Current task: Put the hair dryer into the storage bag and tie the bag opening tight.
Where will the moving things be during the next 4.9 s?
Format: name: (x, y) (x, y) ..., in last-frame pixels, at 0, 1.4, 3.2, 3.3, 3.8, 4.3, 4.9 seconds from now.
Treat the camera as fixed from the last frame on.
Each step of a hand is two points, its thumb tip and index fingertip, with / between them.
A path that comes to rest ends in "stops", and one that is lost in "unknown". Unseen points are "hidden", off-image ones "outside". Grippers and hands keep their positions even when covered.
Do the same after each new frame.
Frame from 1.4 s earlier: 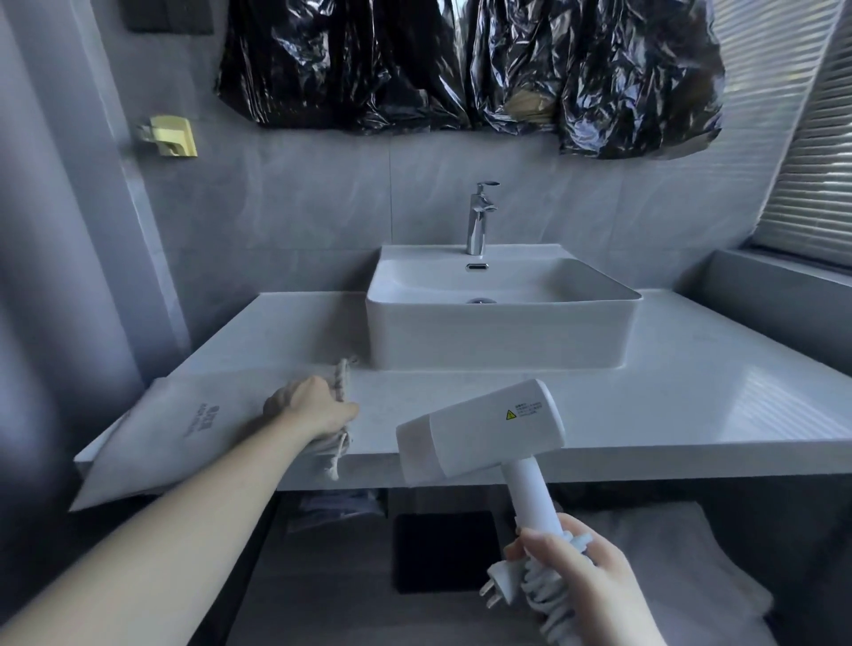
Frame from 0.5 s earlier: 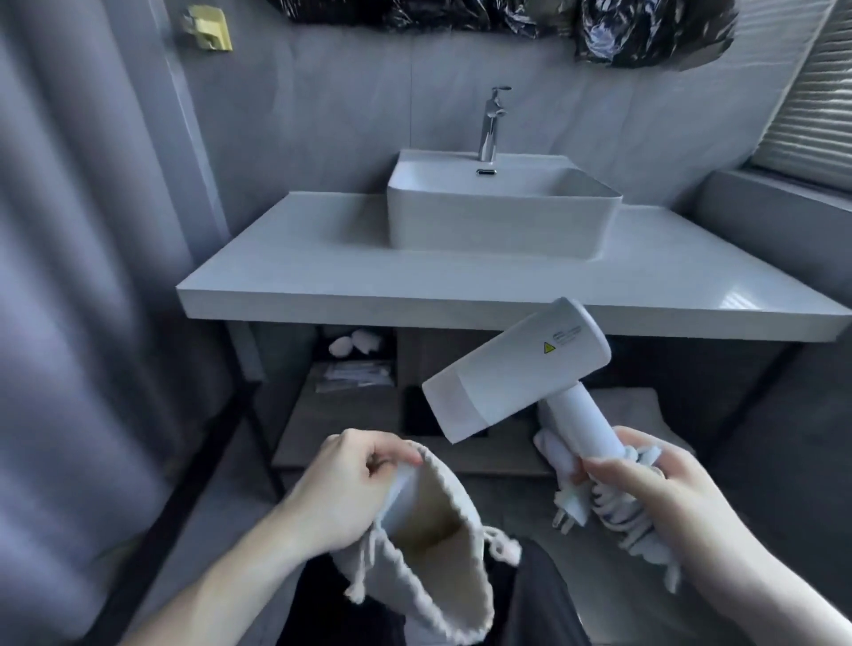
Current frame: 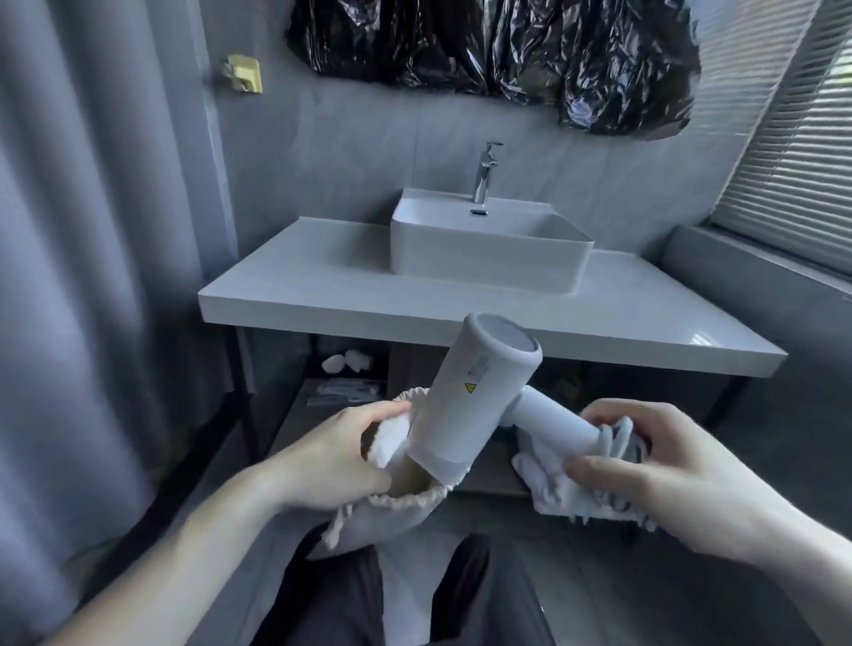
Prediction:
white hair dryer: (506, 410) (473, 468) (405, 474) (404, 483) (377, 476) (383, 490) (381, 446)
beige drawstring storage bag: (386, 503) (437, 533) (359, 575) (351, 575) (366, 564) (372, 572) (440, 512)
left hand: (380, 481)/(425, 398) (409, 480)/(457, 393) (371, 502)/(396, 413) (359, 492)/(382, 407) (340, 487)/(373, 404) (350, 499)/(387, 404) (351, 458)/(408, 388)
right hand: (565, 465)/(574, 466) (522, 450)/(523, 427) (379, 462)/(395, 475) (373, 472)/(389, 483) (369, 464)/(402, 474) (415, 476)/(431, 495) (495, 354)/(496, 382)

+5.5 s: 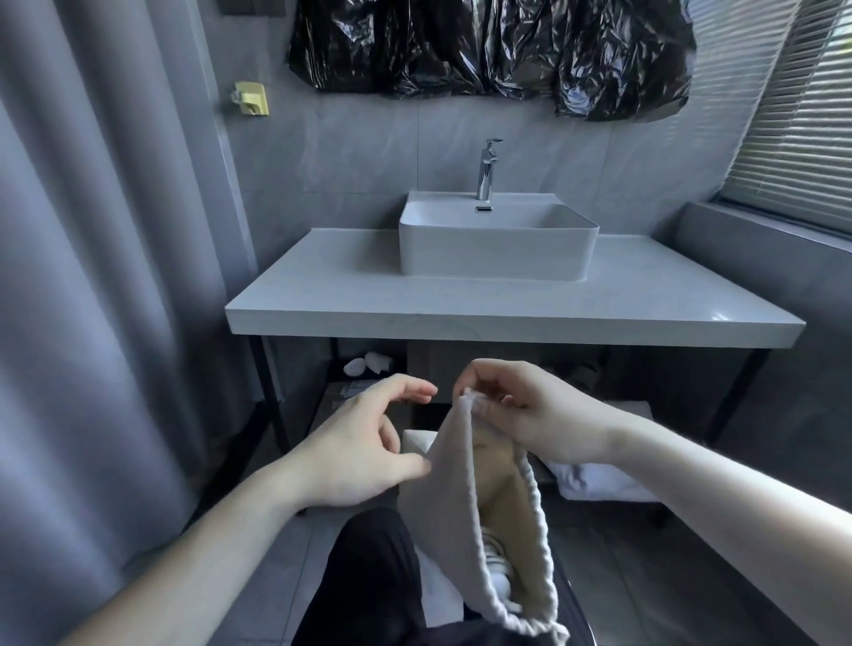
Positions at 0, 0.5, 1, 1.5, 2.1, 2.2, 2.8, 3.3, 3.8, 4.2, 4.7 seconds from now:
beige drawstring storage bag: (466, 519) (446, 552) (422, 536) (432, 549) (475, 473) (480, 458) (455, 471) (443, 484) (464, 477) (475, 486) (462, 579)
left hand: (430, 462)/(441, 400) (445, 455)/(438, 465) (383, 467)/(375, 458) (352, 466)/(358, 480) (356, 370)/(348, 388) (354, 354)/(345, 372) (296, 346)/(290, 361) (307, 374)/(304, 390) (389, 399)/(379, 429) (318, 307)/(324, 349) (390, 397)/(365, 421)
right hand: (471, 398)/(464, 409) (504, 469)/(501, 433) (529, 493)/(529, 499) (520, 480)/(515, 485) (607, 398)/(611, 393) (618, 385)/(623, 379) (661, 375)/(676, 371) (637, 387)/(645, 387) (627, 372)/(621, 366) (705, 357)/(709, 359) (588, 421)/(571, 420)

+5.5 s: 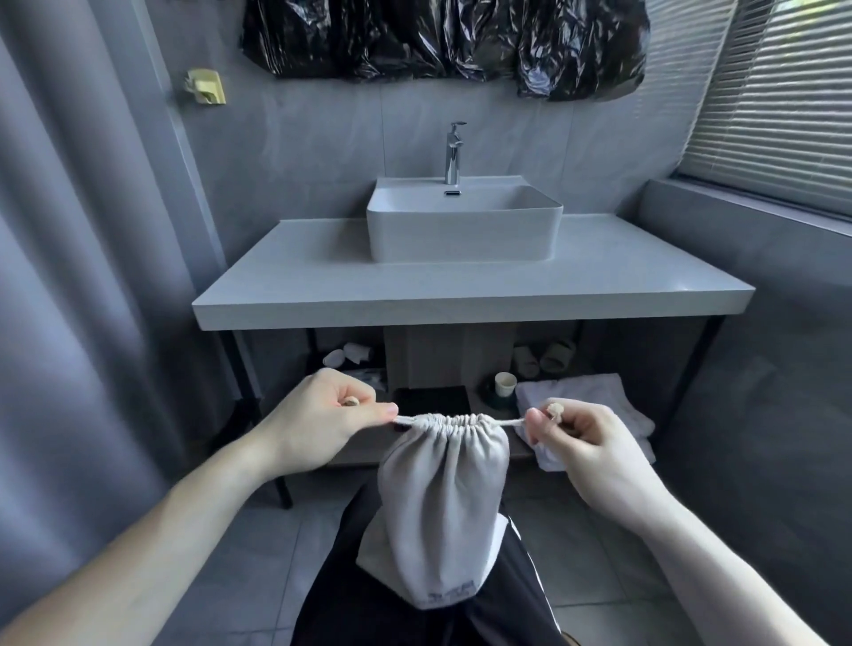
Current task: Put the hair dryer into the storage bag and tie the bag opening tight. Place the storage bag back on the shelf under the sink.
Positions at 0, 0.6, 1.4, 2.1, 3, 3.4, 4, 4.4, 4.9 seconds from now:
beige drawstring storage bag: (439, 510) (427, 516) (387, 531) (448, 430) (433, 405) (428, 404) stops
left hand: (396, 409)/(330, 416) (393, 394)/(333, 407) (407, 403)/(364, 421) (371, 414)/(387, 436) (396, 384)/(411, 401) (395, 394)/(410, 403) (409, 390)/(412, 396) (414, 393)/(414, 395) (416, 397)/(406, 405)
right hand: (528, 407)/(547, 452) (512, 403)/(525, 444) (410, 467)/(416, 463) (510, 399)/(507, 422) (469, 395)/(465, 406) (459, 390)/(457, 403) (464, 405)/(464, 406) (462, 412)/(471, 408) (455, 408)/(467, 399)

